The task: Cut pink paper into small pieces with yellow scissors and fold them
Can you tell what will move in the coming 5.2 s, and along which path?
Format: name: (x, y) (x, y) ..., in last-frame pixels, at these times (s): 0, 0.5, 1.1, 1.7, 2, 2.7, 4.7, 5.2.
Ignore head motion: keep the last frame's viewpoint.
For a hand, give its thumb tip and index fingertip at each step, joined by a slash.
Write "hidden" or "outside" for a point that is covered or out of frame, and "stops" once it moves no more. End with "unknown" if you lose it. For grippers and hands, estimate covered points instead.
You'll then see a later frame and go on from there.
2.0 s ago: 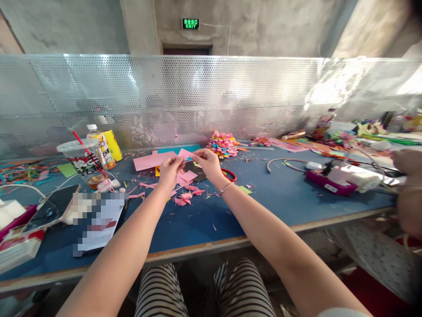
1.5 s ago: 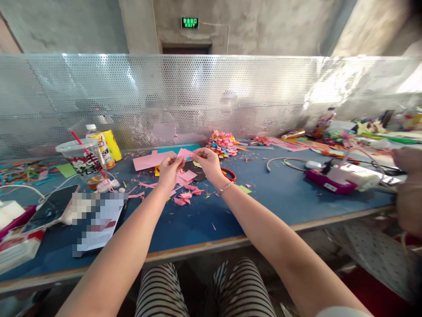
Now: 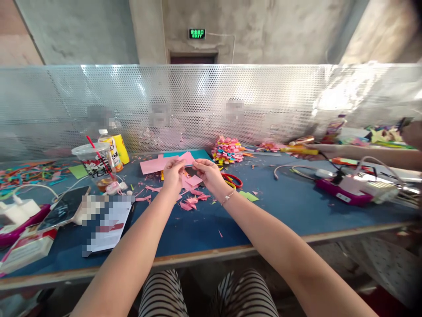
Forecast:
small pink paper piece: (187, 159) (187, 160) (191, 163) (187, 166) (192, 167) (191, 164) (175, 159) (174, 158)
yellow-handled scissors: (230, 180) (230, 180) (230, 180) (230, 180) (230, 180) (230, 180) (203, 169) (199, 173)
left hand: (186, 161)/(178, 162) (176, 160)/(174, 159) (188, 168)/(187, 166) (189, 169)/(185, 171) (193, 172)/(190, 172) (192, 166)/(188, 165) (180, 159)/(176, 163) (180, 158)/(175, 162)
right hand: (194, 164)/(197, 162) (195, 163)/(198, 162) (198, 167)/(199, 168) (195, 167)/(196, 165) (198, 167)/(198, 164) (197, 168)/(199, 163) (198, 169)/(200, 173) (193, 175)/(197, 175)

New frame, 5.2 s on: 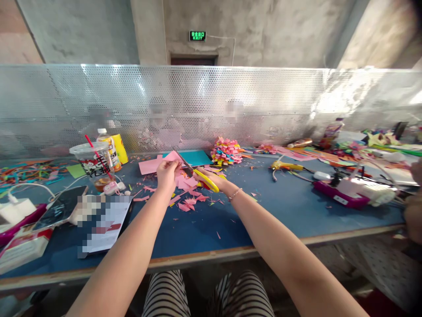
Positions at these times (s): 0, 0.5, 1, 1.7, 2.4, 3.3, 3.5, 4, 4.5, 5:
small pink paper piece: (173, 158) (172, 158) (174, 159) (174, 159) (178, 162) (185, 166) (190, 171) (193, 170) (186, 165) (187, 168)
yellow-handled scissors: (198, 173) (197, 173) (196, 175) (196, 174) hidden (203, 166) (207, 164) (203, 165) (206, 163) (201, 167)
left hand: (179, 158)/(174, 162) (178, 159)/(175, 162) (179, 160)/(175, 163) (179, 160)/(175, 161) (182, 163)/(179, 163) (186, 166)/(187, 164) (189, 169)/(192, 166) (195, 172)/(193, 171) (189, 167)/(185, 168) (192, 168)/(186, 169)

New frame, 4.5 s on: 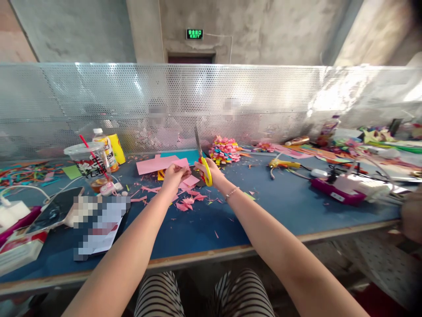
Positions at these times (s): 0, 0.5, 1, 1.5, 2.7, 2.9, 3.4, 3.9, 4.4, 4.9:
small pink paper piece: (183, 165) (185, 167) (183, 167) (176, 162) stops
yellow-handled scissors: (203, 162) (198, 166) (198, 168) (196, 173) stops
left hand: (187, 166)/(182, 168) (189, 167)/(184, 169) (188, 167)/(183, 169) (180, 163)/(180, 165) (179, 160)/(180, 164) stops
right hand: (193, 162)/(200, 164) (189, 168)/(196, 170) (189, 172)/(196, 171) (189, 174)/(194, 177) (188, 171)/(197, 183) stops

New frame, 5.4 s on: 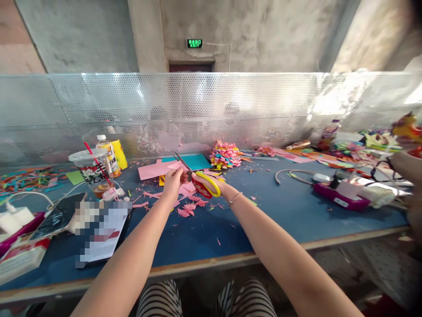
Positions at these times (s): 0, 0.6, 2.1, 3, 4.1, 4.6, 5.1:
small pink paper piece: (177, 168) (179, 168) (192, 171) (193, 174) (195, 173) (198, 174) (199, 174)
yellow-handled scissors: (196, 177) (202, 169) (209, 190) stops
left hand: (184, 167)/(185, 171) (186, 167)/(187, 172) (195, 172)/(194, 173) (189, 175)/(189, 171) (195, 174)/(191, 174) (198, 176)/(193, 175) (199, 177)/(194, 175)
right hand: (190, 172)/(201, 186) (194, 167)/(200, 174) (191, 178)/(197, 178) (199, 173)/(199, 168) (194, 172)/(196, 168) (196, 168)/(198, 169) (197, 167)/(199, 168)

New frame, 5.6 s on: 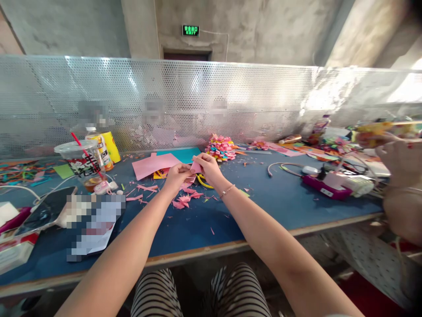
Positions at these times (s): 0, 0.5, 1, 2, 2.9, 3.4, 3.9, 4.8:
small pink paper piece: (196, 165) (196, 165) (194, 166) (196, 165) (194, 167) (184, 164) (176, 165) (172, 160)
left hand: (196, 170)/(191, 169) (193, 167)/(192, 168) (196, 171)/(192, 171) (197, 174)/(192, 170) (195, 175)/(192, 172) (181, 159)/(182, 166) (175, 162)/(172, 166) (178, 160)/(175, 160)
right hand: (193, 157)/(199, 163) (192, 158)/(195, 161) (190, 160)/(193, 163) (191, 158)/(194, 162) (191, 162)/(192, 166) (191, 164)/(187, 161) (209, 182)/(210, 180) unknown

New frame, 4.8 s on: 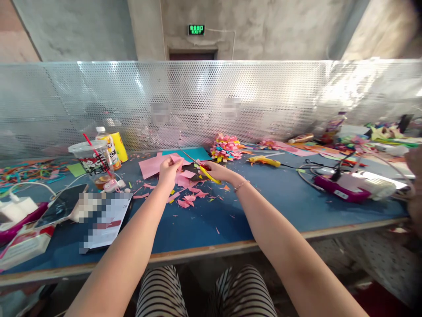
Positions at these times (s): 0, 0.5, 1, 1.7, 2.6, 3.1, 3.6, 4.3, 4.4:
small pink paper piece: (177, 159) (179, 159) (179, 160) (179, 160) (181, 162) (180, 163) (180, 162) (186, 167) (188, 169)
yellow-handled scissors: hidden hidden (203, 170) hidden (203, 170) (203, 171) (201, 170) (208, 181) (208, 181)

